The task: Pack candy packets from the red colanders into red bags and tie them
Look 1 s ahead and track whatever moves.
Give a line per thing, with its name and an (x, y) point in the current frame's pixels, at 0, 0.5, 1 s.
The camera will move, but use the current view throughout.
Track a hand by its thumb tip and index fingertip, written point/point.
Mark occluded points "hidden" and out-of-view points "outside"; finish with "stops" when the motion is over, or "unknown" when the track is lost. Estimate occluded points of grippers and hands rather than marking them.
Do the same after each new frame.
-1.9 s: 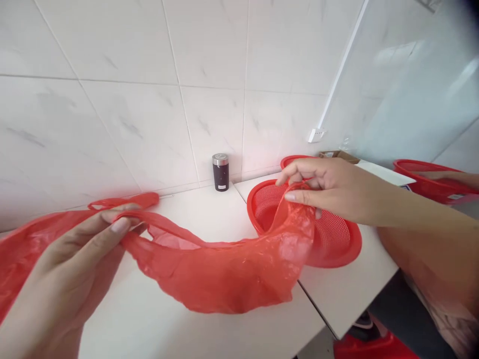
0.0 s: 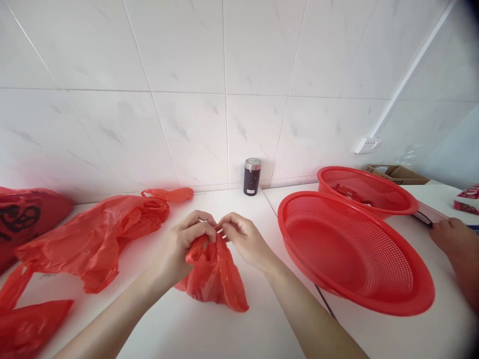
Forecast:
small red plastic bag: (213, 274) (211, 275) (218, 264)
left hand: (206, 241)/(215, 246) (204, 246)/(214, 251) (207, 247)/(222, 237)
right hand: (224, 226)/(219, 229) (214, 254)/(206, 249) (231, 222)/(227, 219)

